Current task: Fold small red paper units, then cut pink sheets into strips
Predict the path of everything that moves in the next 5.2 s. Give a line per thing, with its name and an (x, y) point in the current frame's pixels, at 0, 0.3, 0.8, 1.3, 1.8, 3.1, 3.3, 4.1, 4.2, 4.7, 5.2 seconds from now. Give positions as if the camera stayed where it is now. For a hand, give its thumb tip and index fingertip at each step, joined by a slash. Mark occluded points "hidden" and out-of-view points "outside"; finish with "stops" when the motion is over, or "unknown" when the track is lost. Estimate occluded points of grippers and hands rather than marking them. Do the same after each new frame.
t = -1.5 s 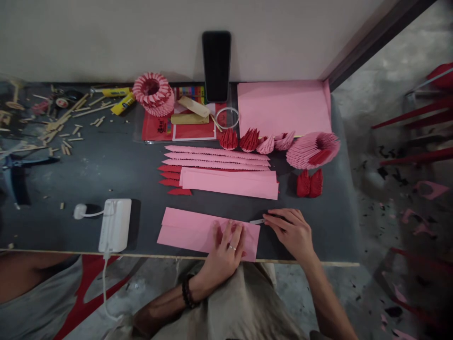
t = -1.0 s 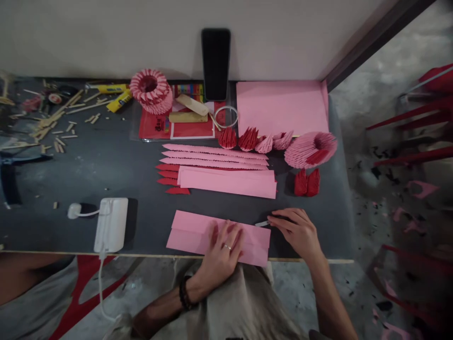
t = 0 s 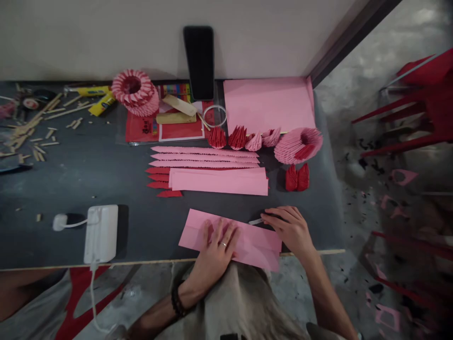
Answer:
slim metal utility knife: (266, 219) (261, 216) (262, 219) (244, 213) (223, 203) (292, 215) stops
folded pink paper piece: (231, 240) (234, 239) (241, 241) (245, 242) (245, 242) (228, 240) (226, 241) (227, 240) (228, 240) (223, 229) (200, 231)
pink paper strip: hidden hidden hidden hidden hidden (228, 217) (222, 195) (220, 182) stops
left hand: (236, 252)/(240, 230) (237, 249)/(243, 229) (230, 247)/(236, 227) (232, 248)/(239, 229) (231, 247)/(236, 229) (195, 217)/(200, 219) (187, 200)/(196, 199) (212, 237)/(224, 214) (207, 232)/(222, 213) (198, 238)/(212, 223) (217, 243)/(228, 226)
right hand: (269, 218)/(261, 217) (261, 215)/(255, 215) (264, 217)/(258, 216) (245, 212)/(240, 211) (228, 204)/(221, 200) (260, 219)/(255, 214) (263, 204)/(253, 200) (252, 233)/(247, 211) (253, 231)/(247, 209) (267, 236)/(243, 228) (246, 237)/(239, 225)

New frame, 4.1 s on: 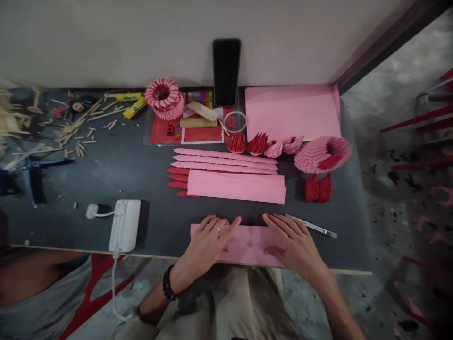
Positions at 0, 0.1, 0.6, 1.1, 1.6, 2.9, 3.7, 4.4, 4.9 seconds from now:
slim metal utility knife: (311, 226) (311, 226) (311, 226) (311, 226) (312, 225) (286, 244) (283, 230) (284, 227) (270, 220)
folded pink paper piece: (242, 245) (243, 244) (237, 233) (214, 232) (209, 233) (211, 230) stops
left hand: (225, 240)/(239, 218) (220, 235)/(237, 217) (211, 239)/(226, 226) (229, 247)/(241, 230) (249, 250)/(253, 230) (250, 241)/(254, 230) (255, 253)/(259, 233) (257, 258)/(261, 236) (256, 256)/(260, 237)
right hand: (267, 240)/(263, 217) (267, 238)/(263, 216) (282, 245)/(257, 234) (260, 244)/(253, 231) (310, 232)/(307, 219) (287, 243)/(282, 240) (287, 231)/(280, 228) (285, 227)/(280, 225) (269, 218)/(264, 218)

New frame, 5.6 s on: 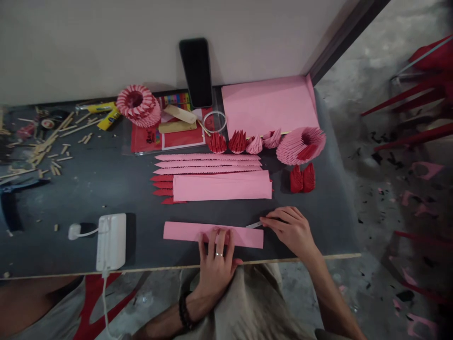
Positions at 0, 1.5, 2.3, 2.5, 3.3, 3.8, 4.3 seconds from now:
slim metal utility knife: (265, 222) (269, 222) (252, 220) (254, 222) (228, 220) (292, 214) (305, 219)
folded pink paper piece: (213, 234) (243, 236) (243, 236) (245, 236) (246, 235) (238, 231) (231, 242)
left hand: (241, 255)/(234, 233) (252, 259)/(248, 236) (241, 258)/(236, 235) (238, 256)/(238, 236) (230, 254)/(234, 238) (216, 237)/(214, 225) (200, 241)/(217, 228)
right hand: (267, 220)/(260, 220) (274, 219)/(266, 219) (263, 218)/(251, 217) (261, 219)/(252, 217) (237, 220)/(226, 217) (296, 219)/(293, 204) (265, 229)/(255, 219)

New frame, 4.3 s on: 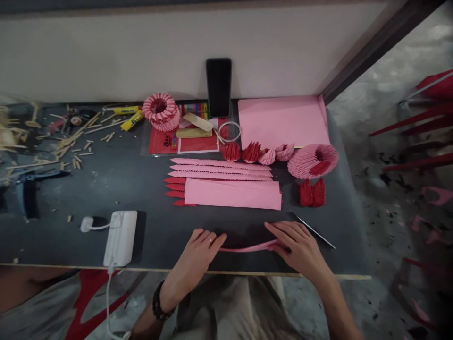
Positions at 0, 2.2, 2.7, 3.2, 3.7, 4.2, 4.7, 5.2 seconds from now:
folded pink paper piece: (246, 247) (232, 193) stops
large pink paper sheet: (282, 121) (355, 96) (298, 235) (247, 270) (243, 248) (246, 234) stops
left hand: (208, 245)/(226, 234) (233, 259)/(246, 237) unknown
right hand: (275, 240)/(265, 228) outside/(436, 104) (324, 280)/(301, 270) (303, 294)/(273, 280) (295, 267)/(281, 258) (287, 246)/(293, 249) stops

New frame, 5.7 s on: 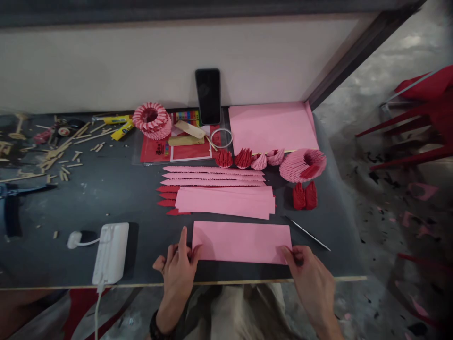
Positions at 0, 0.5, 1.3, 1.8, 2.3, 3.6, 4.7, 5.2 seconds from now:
large pink paper sheet: (242, 243) (242, 242) (242, 240) (244, 241) (241, 241) (238, 247) (243, 274) (243, 273)
left hand: (195, 245)/(184, 229) (195, 246)/(191, 228) (233, 283)/(237, 252) (236, 285)/(241, 254) (230, 278)/(246, 260) (182, 269)/(195, 257) (195, 265)/(194, 240) (179, 274)/(187, 273)
right hand: (284, 248)/(292, 253) (286, 248)/(294, 251) (287, 248)/(295, 248) (256, 279)/(247, 263) (285, 275)/(278, 262) (288, 257)/(288, 241) (282, 276)/(288, 239) unknown

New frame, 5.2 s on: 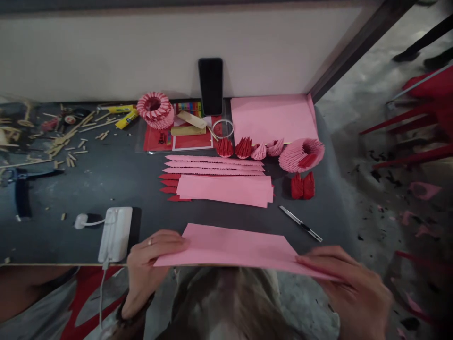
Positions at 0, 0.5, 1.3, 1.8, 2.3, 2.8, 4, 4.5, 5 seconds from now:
large pink paper sheet: (239, 251) (236, 232) (234, 228) (232, 215) (236, 227) (233, 215) stops
left hand: (180, 250)/(187, 249) (170, 248)/(183, 244) (188, 225)/(186, 225) (191, 225)/(186, 220) (196, 232)/(206, 225) (231, 255)/(228, 227) (224, 256)/(231, 234) (186, 248)/(197, 231) (181, 248)/(193, 232)

